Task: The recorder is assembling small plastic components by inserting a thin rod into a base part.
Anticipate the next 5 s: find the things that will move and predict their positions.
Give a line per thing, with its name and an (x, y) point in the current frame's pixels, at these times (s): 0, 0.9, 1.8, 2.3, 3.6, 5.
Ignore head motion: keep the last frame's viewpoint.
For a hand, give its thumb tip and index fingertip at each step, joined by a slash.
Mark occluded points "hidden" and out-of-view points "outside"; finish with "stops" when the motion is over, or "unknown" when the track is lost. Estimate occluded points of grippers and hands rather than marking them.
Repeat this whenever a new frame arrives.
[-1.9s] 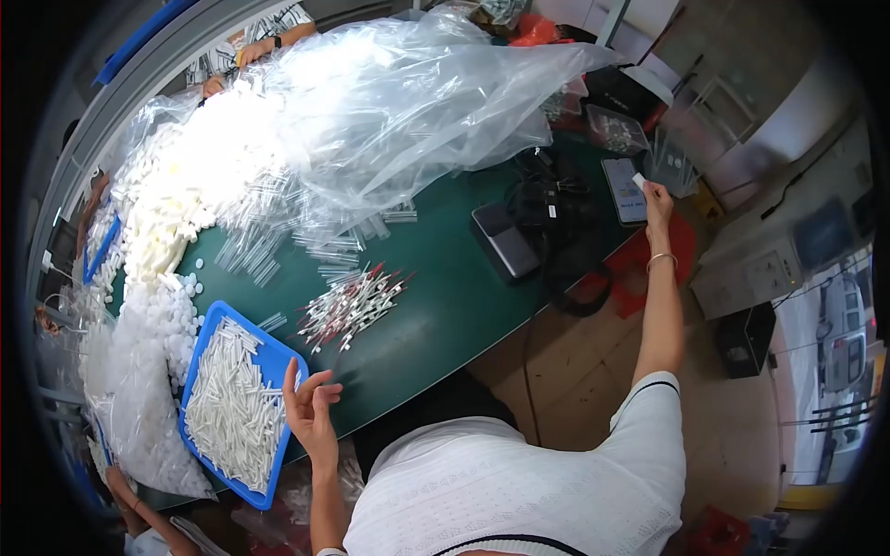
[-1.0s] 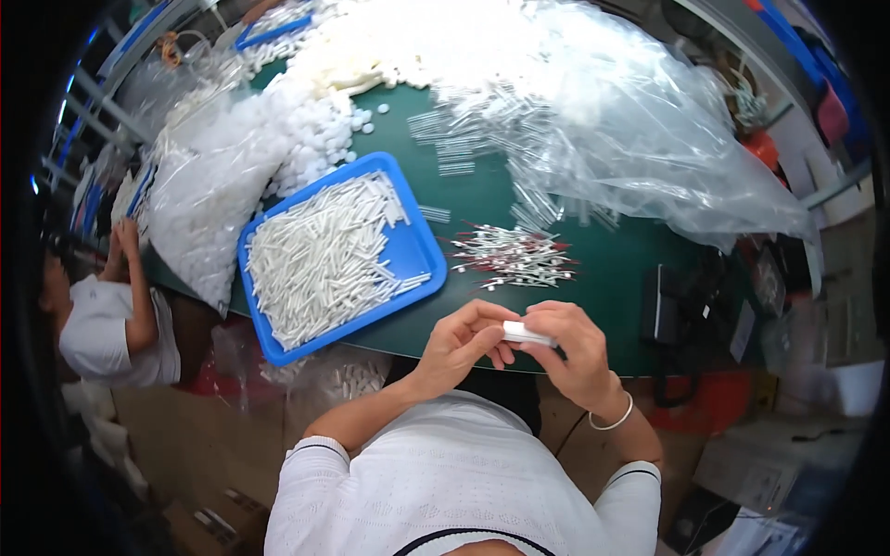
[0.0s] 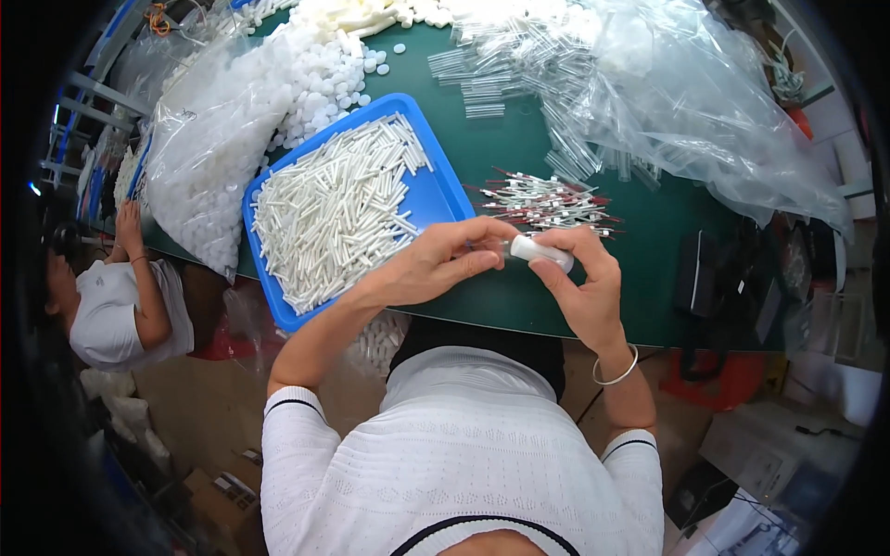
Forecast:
white cylindrical wick assembly: (540, 252) (488, 309) (489, 317) (478, 309) hidden hidden
clear plastic tube: (494, 247) (480, 309) (483, 320) (476, 313) hidden hidden
thin rod with red wires: hidden hidden hidden hidden (577, 203) (508, 295)
left hand: (496, 260)/(514, 240) (478, 306)/(481, 306) (487, 322)/(484, 329) (465, 284)/(487, 328) (399, 181)/(399, 176) (464, 277)/(477, 259)
right hand: (533, 266)/(540, 243) (503, 311)/(503, 302) (497, 327)/(488, 307) (485, 339)/(500, 283) (576, 211)/(576, 207) (513, 300)/(521, 306)

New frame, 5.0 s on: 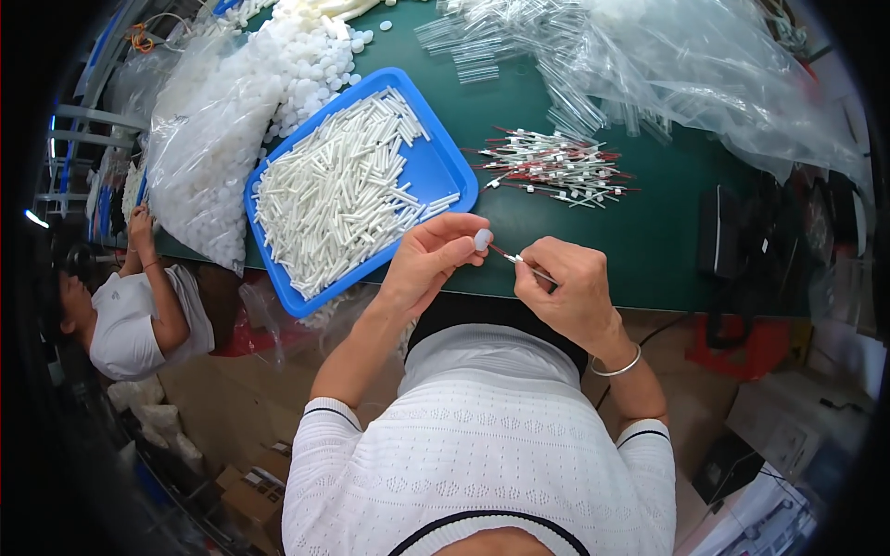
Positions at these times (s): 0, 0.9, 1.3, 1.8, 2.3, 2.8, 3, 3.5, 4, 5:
thin rod with red wires: (517, 260) (511, 272) (512, 246) (528, 224) (508, 243) (550, 206) (549, 221) (506, 202) (513, 243) hidden
round translucent cap: (483, 239) (504, 272) (530, 236) (555, 221) (517, 241) (558, 200) (559, 213) (516, 196) (523, 237) (585, 235)
thin white sleeve: (444, 200) (444, 200) (446, 196) (490, 230) (495, 243) (532, 211) (536, 226) (483, 203) (496, 246) hidden
white foam cylinder: hidden hidden hidden hidden hidden hidden hidden (483, 218) (489, 237) (559, 219)
left hand: (470, 243)/(483, 224) (483, 271)/(487, 245) (438, 198)/(434, 190) (484, 247)/(493, 224) (485, 250)/(489, 241) outside/(383, 4) (386, 3)/(370, 9) (465, 219)/(468, 218) (468, 250)/(474, 230) (488, 110)/(485, 96)
right hand: (524, 265)/(533, 270) (506, 277)/(494, 267) (532, 242)/(519, 221) (561, 228)/(547, 202) (511, 236)/(511, 240) (556, 212)/(549, 186) (559, 219)/(553, 198) (525, 193)/(508, 186) (522, 240)/(513, 226) (552, 232)/(560, 207)

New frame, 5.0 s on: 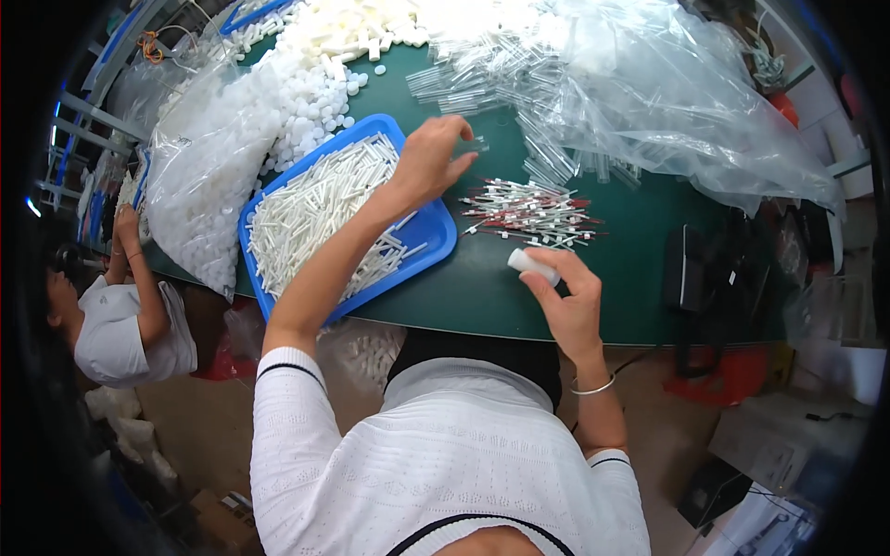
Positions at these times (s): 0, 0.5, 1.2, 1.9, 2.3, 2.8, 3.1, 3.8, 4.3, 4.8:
round translucent cap: (553, 278) (525, 298) (487, 322) (493, 326) (489, 313) (480, 319) (368, 359) hidden hidden hidden
white foam cylinder: (530, 264) (493, 301) (480, 322) (478, 328) (477, 332) (474, 342) (363, 369) hidden hidden hidden
clear plastic tube: (471, 146) (471, 302) (475, 324) (475, 329) (476, 334) (474, 343) (363, 370) hidden hidden hidden
thin rod with red wires: hidden hidden hidden hidden hidden hidden (539, 243) (549, 248) (528, 267) (492, 302)
round translucent cap: hidden hidden hidden hidden hidden hidden (376, 71) (376, 71) (440, 174) (460, 284)
left hand: (469, 161)/(466, 147) (479, 313)/(488, 288) (474, 323)/(473, 320) (485, 342)/(477, 328) (471, 309)/(480, 351) (459, 316)/(481, 356) (370, 373)/(370, 366) (373, 69)/(374, 67) (432, 169)/(441, 159) (445, 280)/(461, 266)
right hand: (523, 276)/(531, 253) (504, 313)/(503, 289) (489, 324)/(486, 320) (491, 331)/(484, 316) (484, 320)/(482, 301) (472, 364)/(479, 322) (543, 258)/(545, 244) (553, 248)/(556, 237) (527, 274)/(519, 267) (496, 310)/(501, 313)

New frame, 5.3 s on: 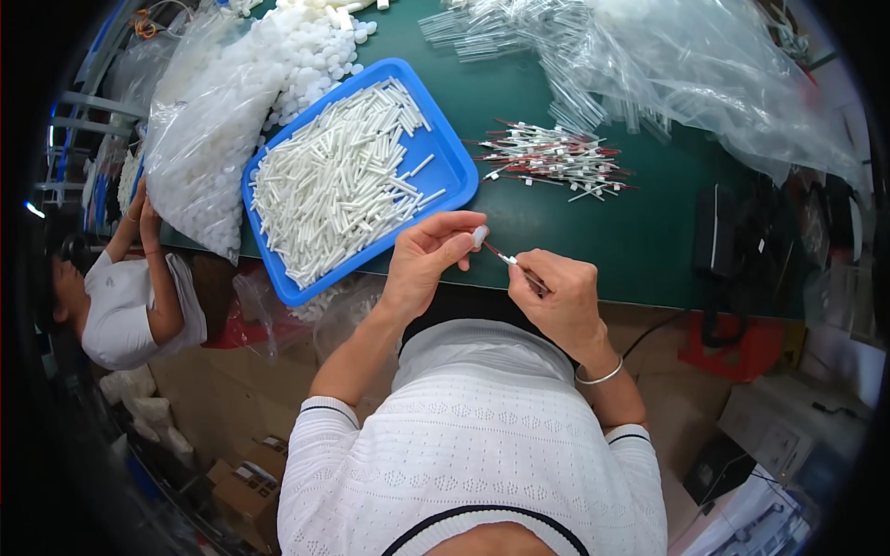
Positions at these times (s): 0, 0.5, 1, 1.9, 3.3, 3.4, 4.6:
thin rod with red wires: (510, 260) (508, 259) (512, 257) (515, 269) (500, 260) (503, 256) (495, 220)
round translucent cap: (480, 236) (481, 238) (477, 236) (478, 243) (497, 257) (501, 252) (505, 216)
thin white sleeve: hidden hidden hidden (434, 195) hidden hidden (473, 222)
left hand: (468, 238)/(478, 218) (470, 242)/(478, 221) (464, 241)/(473, 220) (457, 237)/(477, 228) (464, 237)/(475, 212) (452, 215)/(458, 195) (471, 225)/(471, 215)
right hand: (517, 267)/(522, 269) (517, 265)/(524, 268) (520, 263)/(527, 267) (522, 275)/(529, 276) (504, 262)/(493, 249) (509, 259)/(495, 243) (512, 224)/(510, 203)

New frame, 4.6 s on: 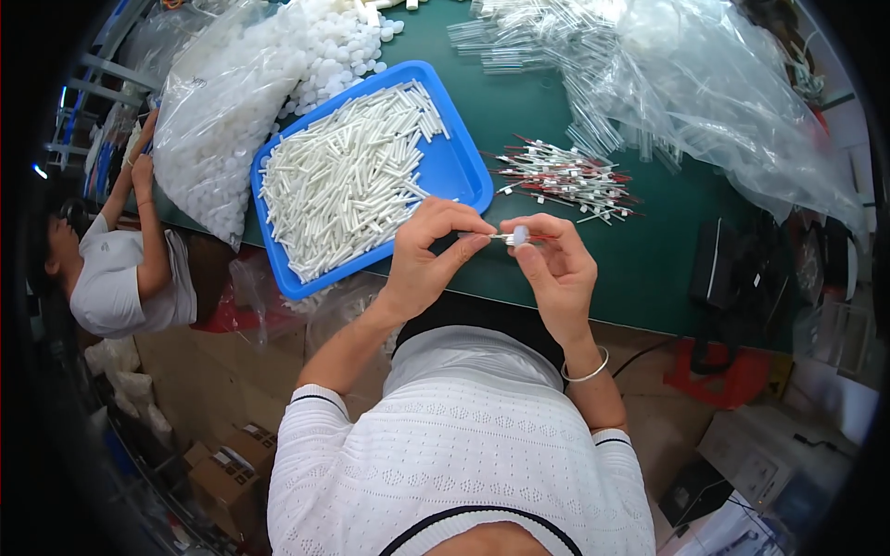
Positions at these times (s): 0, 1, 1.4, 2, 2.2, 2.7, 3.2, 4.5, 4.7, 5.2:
thin rod with red wires: (508, 238) (565, 212) (568, 179) (536, 244) (536, 248) hidden hidden hidden hidden hidden
round translucent cap: (520, 236) (576, 212) (578, 183) (546, 240) (545, 244) (594, 257) (642, 272) (516, 287) (515, 289) (517, 298)
thin white sleeve: (485, 238) (551, 208) (558, 171) (518, 243) (517, 248) hidden hidden hidden hidden hidden
white foam cylinder: hidden hidden (490, 111) (511, 232) (511, 236) (532, 236) (626, 251) (494, 285) (497, 287) (507, 303)
clear plastic tube: hidden hidden hidden hidden hidden hidden (563, 172) (488, 286) (495, 288) (504, 306)
left hand: (482, 239)/(484, 230) (418, 7)/(398, 11) (472, 115)/(475, 103) (489, 235)/(500, 234) (494, 247)/(500, 248) (545, 231)/(545, 210) (580, 191)/(581, 173) (501, 294)/(500, 284) (501, 302)/(498, 281) (504, 296)/(496, 322)
right hand: (524, 244)/(524, 223) (566, 224)/(573, 197) (583, 185)/(570, 172) (558, 238)/(539, 226) (550, 246)/(537, 230) (536, 252)/(550, 231) (612, 262)/(628, 238) (519, 297)/(518, 286) (516, 297)/(517, 280) (520, 305)/(514, 289)

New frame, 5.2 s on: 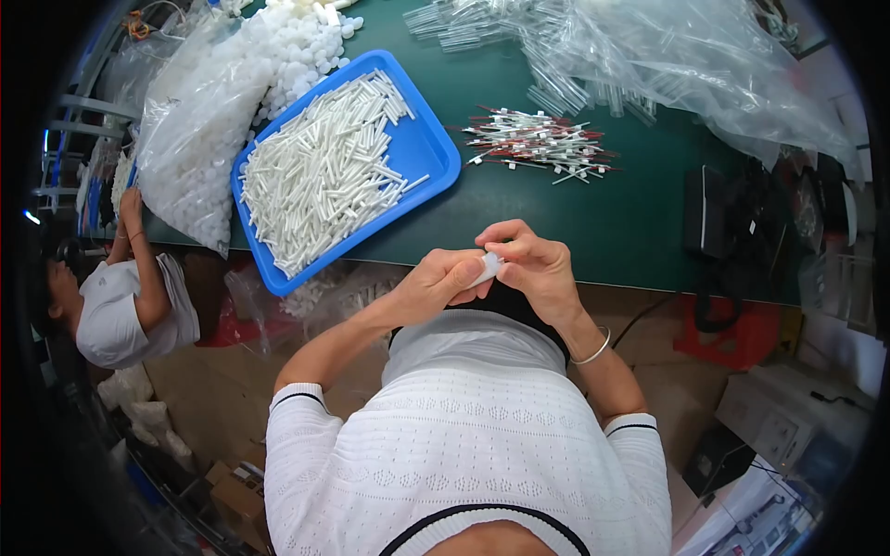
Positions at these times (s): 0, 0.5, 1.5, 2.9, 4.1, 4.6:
thin rod with red wires: hidden (568, 177) (553, 209) (489, 221) (476, 250) (500, 188)
round translucent cap: hidden hidden hidden (456, 193) (472, 249) (521, 182)
thin white sleeve: (416, 182) (416, 182) (416, 182) (416, 182) (416, 182) (437, 170)
left hand: (481, 261)/(479, 291) (365, 308)/(371, 307) (531, 215)/(535, 199) (440, 188)/(460, 173) (450, 235)/(456, 208) (435, 180)/(430, 172)
right hand: (498, 267)/(489, 252) (578, 196)/(571, 182) (561, 209)/(562, 201) (492, 226)/(497, 236) (479, 252)/(472, 245) (529, 188)/(516, 168)

